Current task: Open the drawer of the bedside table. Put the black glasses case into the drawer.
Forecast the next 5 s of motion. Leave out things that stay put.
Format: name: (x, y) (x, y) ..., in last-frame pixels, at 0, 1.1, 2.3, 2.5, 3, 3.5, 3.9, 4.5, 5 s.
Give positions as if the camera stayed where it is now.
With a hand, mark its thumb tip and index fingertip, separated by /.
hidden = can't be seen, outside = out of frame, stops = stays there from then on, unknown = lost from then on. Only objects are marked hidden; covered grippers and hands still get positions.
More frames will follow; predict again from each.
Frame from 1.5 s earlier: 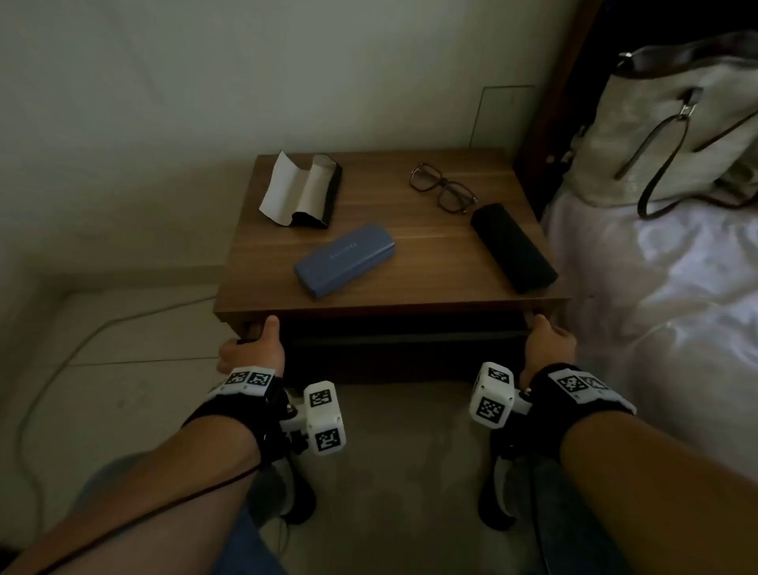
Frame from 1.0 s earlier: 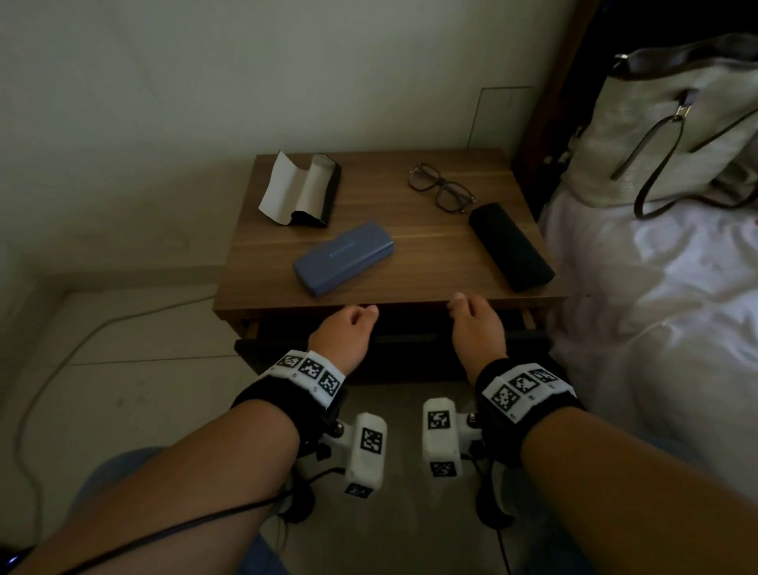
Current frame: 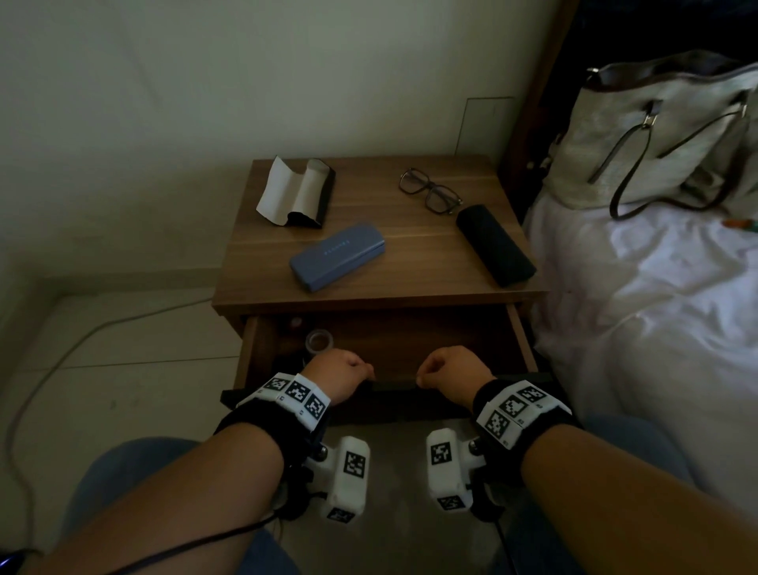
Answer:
wooden drawer with dark front: (388, 362) (389, 383) (389, 376) stops
black glasses case: (495, 244) (495, 244) (494, 239) (492, 239) (486, 247) (444, 296) (432, 346) (437, 349) (451, 334)
left hand: (371, 366)/(374, 379) (370, 398)/(373, 428) (457, 247)/(460, 248) (469, 254)/(472, 253) (479, 262)/(464, 262) (440, 287)/(406, 285) (407, 326)/(399, 336) (423, 332)/(414, 336) (438, 326)/(442, 331)
right hand: (415, 384)/(418, 384) (432, 402)/(440, 413) (492, 265)/(529, 243) (491, 271)/(529, 251) (478, 277)/(508, 264) (460, 329)/(467, 303) (445, 364)/(444, 345) (437, 347)/(456, 366) (445, 338)/(454, 346)

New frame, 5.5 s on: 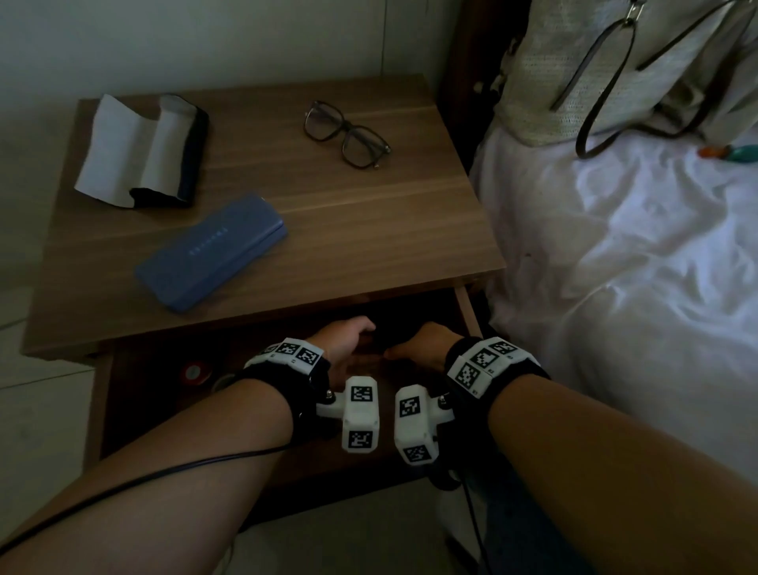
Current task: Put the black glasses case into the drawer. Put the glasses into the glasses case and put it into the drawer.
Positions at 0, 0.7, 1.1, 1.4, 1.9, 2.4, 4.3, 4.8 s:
black glasses case: (394, 336) (399, 336) (404, 335) (409, 333) (407, 328) hidden (417, 337) (417, 337)
black folding case with white lining: (147, 153) (147, 153) (147, 153) (147, 153) (147, 153) (147, 153) (142, 135) (203, 100)
left hand: (375, 327)/(381, 333) (378, 331)/(390, 342) (385, 329)/(396, 340) (392, 326)/(402, 339) (390, 322)/(402, 336) (355, 321)/(371, 333) (159, 156)/(164, 178) (168, 121)/(165, 103)
right hand: (386, 352)/(398, 342) (392, 346)/(396, 350) (401, 347)/(403, 350) (417, 339)/(415, 349) (406, 342)/(406, 346) (357, 332)/(353, 348) (343, 122)/(330, 123) (342, 107)/(343, 114)

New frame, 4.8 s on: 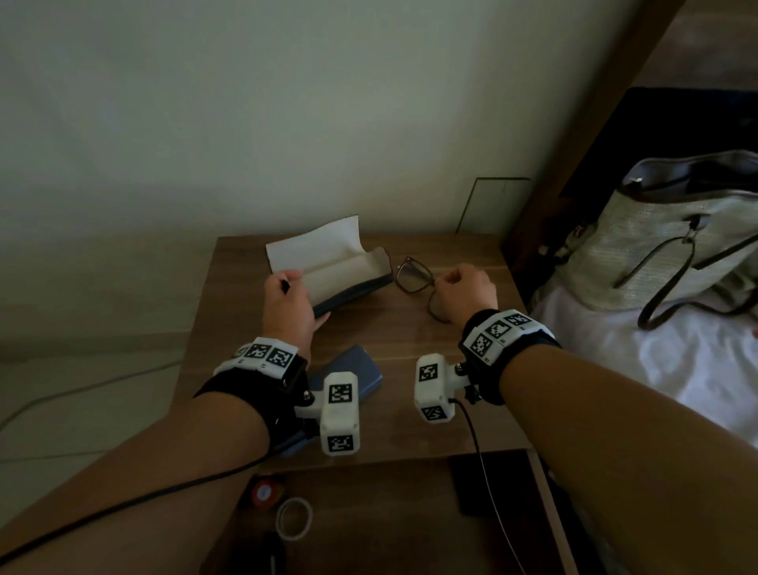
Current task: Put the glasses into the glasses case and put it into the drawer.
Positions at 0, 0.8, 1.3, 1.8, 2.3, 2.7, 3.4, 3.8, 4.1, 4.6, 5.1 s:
black folding case with white lining: (332, 268) (339, 273) (349, 292) (405, 340) (443, 413) (435, 418) (441, 397) (454, 399) (462, 443) (457, 494) (435, 570)
pair of glasses: (429, 286) (427, 295) (452, 274) (444, 256) (434, 333) (430, 363) (419, 353) (432, 357) (431, 368) hidden hidden
left hand: (306, 287)/(306, 273) (311, 272)/(314, 270) (317, 292)/(322, 288) (344, 312)/(354, 328) (336, 326)/(400, 367) (354, 337)/(399, 374) (343, 357)/(335, 334) (343, 351)/(365, 342) (358, 370)/(391, 381) (375, 460)/(386, 437) (374, 512)/(362, 502)
right hand: (439, 279)/(439, 283) (430, 295)/(437, 299) (455, 276)/(462, 279) (461, 270)/(464, 264) (470, 367)/(464, 359) (468, 408)/(457, 392) (550, 350)/(550, 321) (528, 385)/(529, 361) (594, 356)/(505, 367) (515, 429)/(505, 452) (456, 537)/(470, 559)

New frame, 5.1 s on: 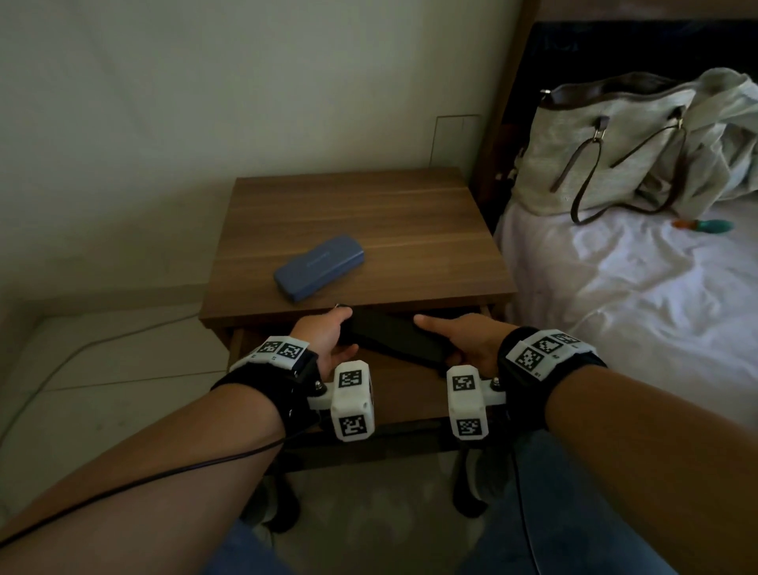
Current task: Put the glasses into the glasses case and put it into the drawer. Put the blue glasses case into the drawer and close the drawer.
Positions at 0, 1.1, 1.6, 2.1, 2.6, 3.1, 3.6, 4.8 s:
black folding case with white lining: (396, 338) (419, 349) (409, 347) (402, 354) (416, 354) (423, 354) (415, 364) (415, 364)
left hand: (354, 308)/(348, 314) (414, 344)/(404, 355) (404, 343)/(389, 342) (392, 364)/(380, 349) (404, 348)/(415, 359) (414, 339)/(418, 353) (400, 317)/(399, 326) (321, 294)/(292, 267)
right hand: (411, 322)/(425, 348) (425, 351)/(422, 351) (427, 342)/(428, 346) (414, 344)/(413, 351) (427, 344)/(417, 353) (430, 336)/(424, 345) (416, 315)/(401, 326) (369, 255)/(363, 252)

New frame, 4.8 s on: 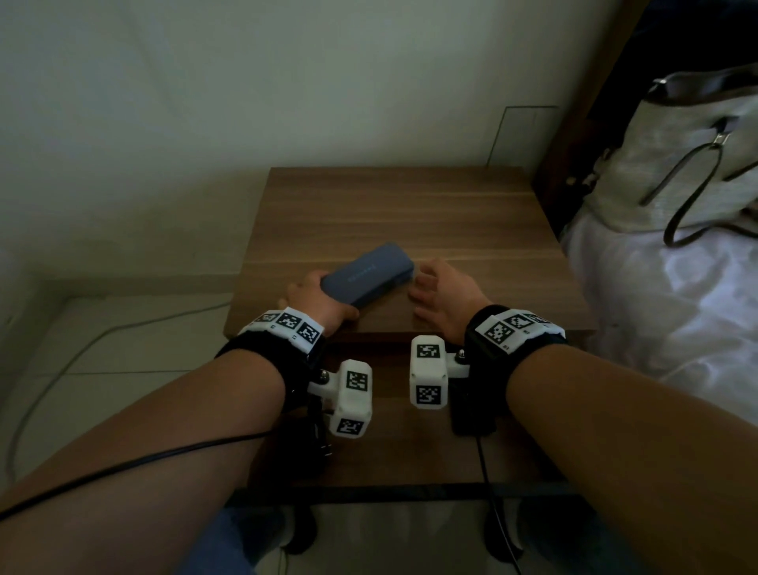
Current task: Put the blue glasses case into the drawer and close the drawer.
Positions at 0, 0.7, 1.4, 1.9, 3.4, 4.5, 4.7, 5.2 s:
wooden drawer with dark front: (397, 421) (397, 421) (397, 421) (397, 421) (397, 421) (412, 424) (414, 421) (413, 400)
blue glasses case: (366, 275) (419, 348) (443, 419) (450, 390) (457, 381) (494, 452) stops
left hand: (362, 315)/(330, 278) (387, 379)/(380, 341) (420, 383)/(406, 389) (434, 389)/(418, 399) (437, 385)/(425, 392) (461, 482)/(451, 500) (457, 469)/(449, 487) (439, 416)/(439, 429)
right hand: (423, 273)/(414, 267) (450, 312)/(453, 332) (452, 398)/(448, 420) (470, 413)/(461, 406) (458, 406)/(454, 403) (453, 484)/(451, 495) (440, 479)/(444, 486) (436, 429)/(436, 426)

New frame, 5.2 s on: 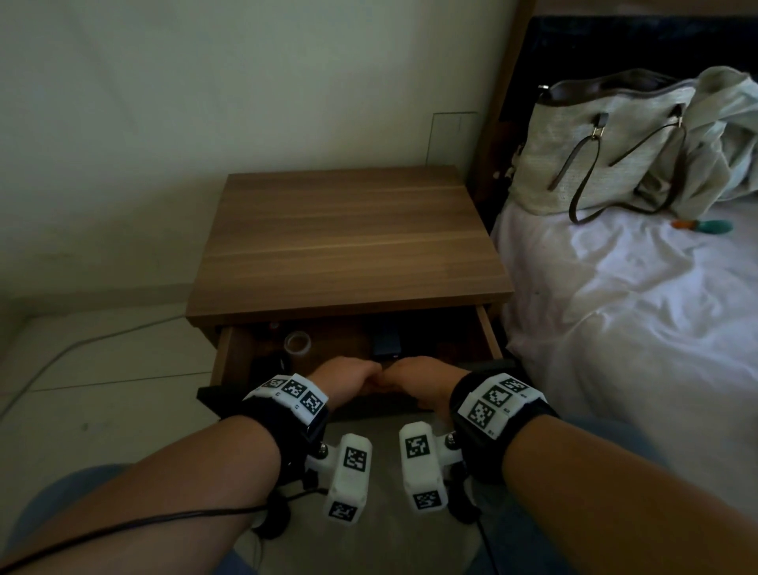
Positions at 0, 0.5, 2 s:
wooden drawer with dark front: (358, 359) (363, 347) (361, 327)
left hand: (380, 370)/(382, 383) (354, 320)/(339, 348) (333, 297)/(348, 316)
right hand: (375, 377)/(379, 381) (392, 330)/(397, 342) (404, 293)/(396, 317)

